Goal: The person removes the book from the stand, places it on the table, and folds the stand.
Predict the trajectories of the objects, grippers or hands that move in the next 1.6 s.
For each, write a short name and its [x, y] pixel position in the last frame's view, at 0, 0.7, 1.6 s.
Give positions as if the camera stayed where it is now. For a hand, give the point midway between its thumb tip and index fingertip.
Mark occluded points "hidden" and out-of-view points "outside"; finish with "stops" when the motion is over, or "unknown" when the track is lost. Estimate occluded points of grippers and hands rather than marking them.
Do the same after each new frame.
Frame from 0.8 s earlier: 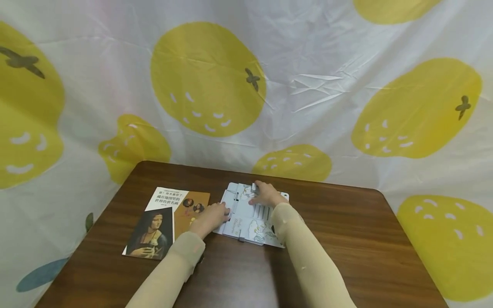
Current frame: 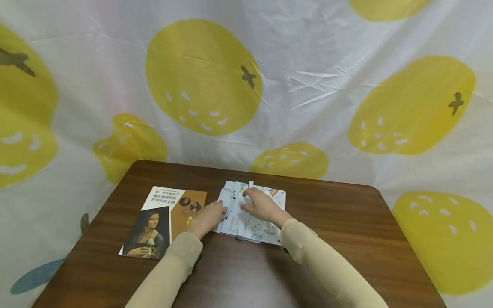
right hand: [244, 198] [244, 231] [244, 227]

